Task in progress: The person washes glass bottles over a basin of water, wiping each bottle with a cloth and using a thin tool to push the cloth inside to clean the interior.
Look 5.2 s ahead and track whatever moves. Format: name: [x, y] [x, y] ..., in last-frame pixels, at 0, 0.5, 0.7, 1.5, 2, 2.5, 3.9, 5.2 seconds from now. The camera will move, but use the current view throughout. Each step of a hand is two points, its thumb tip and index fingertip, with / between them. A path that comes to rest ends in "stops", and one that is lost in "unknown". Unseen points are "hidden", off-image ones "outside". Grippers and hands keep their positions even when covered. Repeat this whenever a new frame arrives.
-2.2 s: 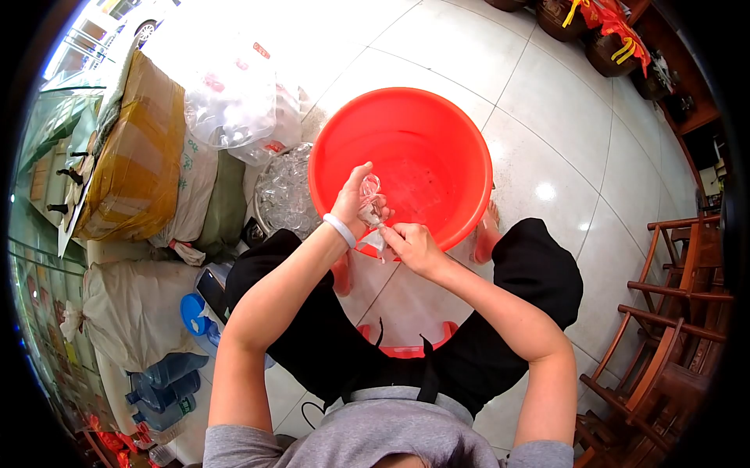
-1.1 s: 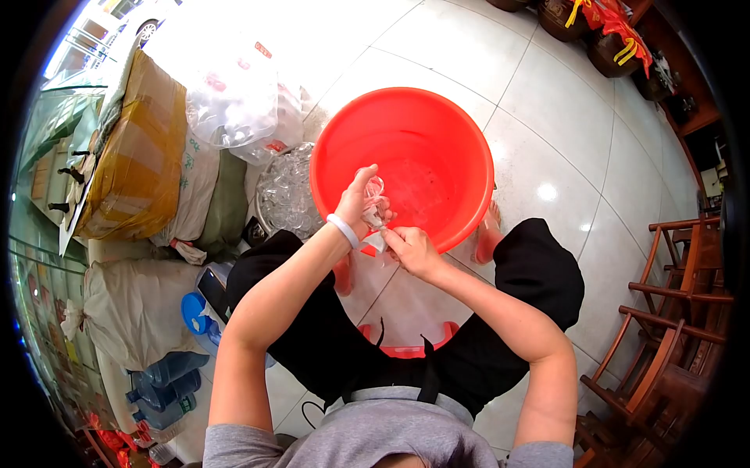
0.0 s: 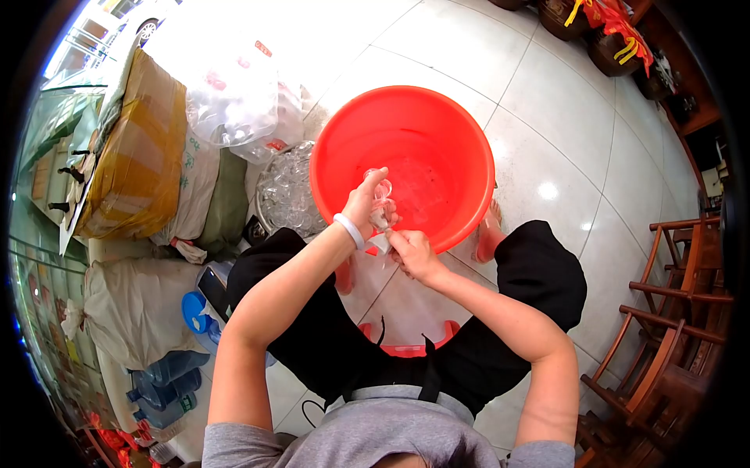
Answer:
thin metal tool: [389, 233] [389, 228] [388, 225] [386, 218] [392, 232] [393, 232] [391, 233] [392, 240]
left hand: [383, 168]/[386, 188] [375, 161]/[379, 188] [373, 164]/[378, 191] [371, 153]/[379, 182] [378, 162]/[382, 189] [379, 163]/[384, 188] [390, 168]/[391, 191] [399, 183]/[396, 202]
right hand: [390, 233]/[392, 256] [389, 231]/[396, 243] [386, 239]/[401, 240] [383, 222]/[388, 245] [383, 236]/[392, 246] [384, 236]/[395, 248] [385, 238]/[390, 253] [386, 247]/[395, 262]

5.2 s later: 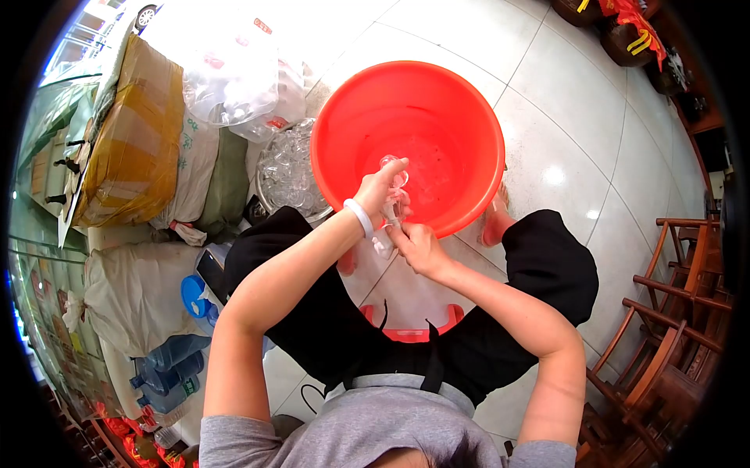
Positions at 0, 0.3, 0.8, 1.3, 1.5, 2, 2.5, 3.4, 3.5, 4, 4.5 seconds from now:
left hand: [404, 162]/[401, 182] [404, 160]/[401, 178] [404, 159]/[400, 177] [403, 160]/[400, 179] [405, 162]/[401, 181] [406, 166]/[402, 184] [410, 169]/[405, 187] [410, 170]/[405, 188] [411, 171]/[406, 188] [414, 176]/[409, 194] [414, 176]/[409, 192]

